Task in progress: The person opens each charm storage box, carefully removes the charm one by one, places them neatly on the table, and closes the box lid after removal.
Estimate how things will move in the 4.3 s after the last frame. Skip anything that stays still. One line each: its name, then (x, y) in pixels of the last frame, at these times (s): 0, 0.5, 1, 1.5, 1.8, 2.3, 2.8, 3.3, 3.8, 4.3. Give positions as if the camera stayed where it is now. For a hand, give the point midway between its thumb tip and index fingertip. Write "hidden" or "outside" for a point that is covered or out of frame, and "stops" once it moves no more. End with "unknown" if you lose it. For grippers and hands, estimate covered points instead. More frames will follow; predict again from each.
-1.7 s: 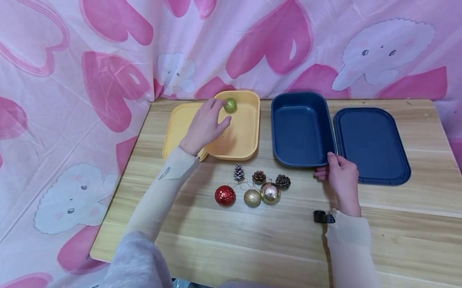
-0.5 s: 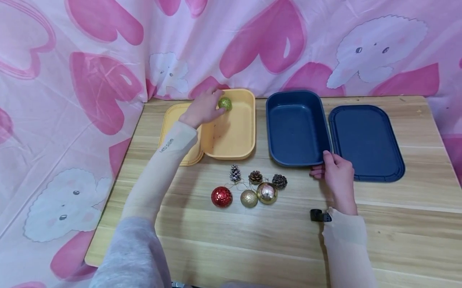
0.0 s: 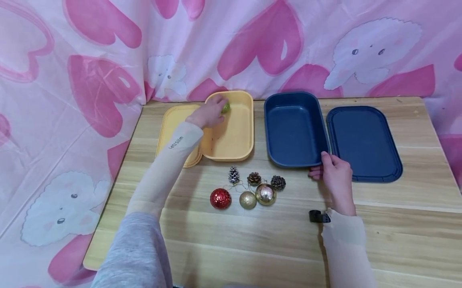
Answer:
green glitter ball ornament: (224, 107) (225, 110) (226, 116) stops
left hand: (226, 107) (225, 111) (227, 114) stops

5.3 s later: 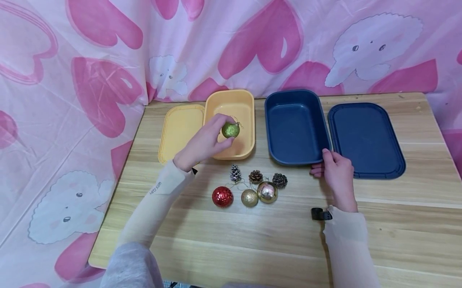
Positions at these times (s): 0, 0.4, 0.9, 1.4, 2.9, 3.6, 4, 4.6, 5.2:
green glitter ball ornament: (230, 130) (238, 134) (244, 140) (250, 147) (269, 175) (277, 182) (281, 187) (288, 194) (291, 200)
left hand: (235, 131) (244, 139) (249, 148) (252, 151) (271, 179) (279, 185) (284, 190) (291, 198) (294, 204)

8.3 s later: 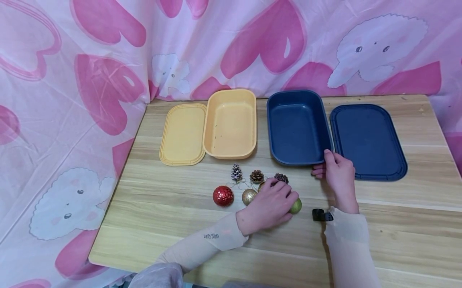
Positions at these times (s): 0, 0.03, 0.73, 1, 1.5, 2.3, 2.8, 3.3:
left hand: (295, 208) (295, 208) (295, 206) (295, 205) (296, 204) (245, 168) (210, 144) (213, 138)

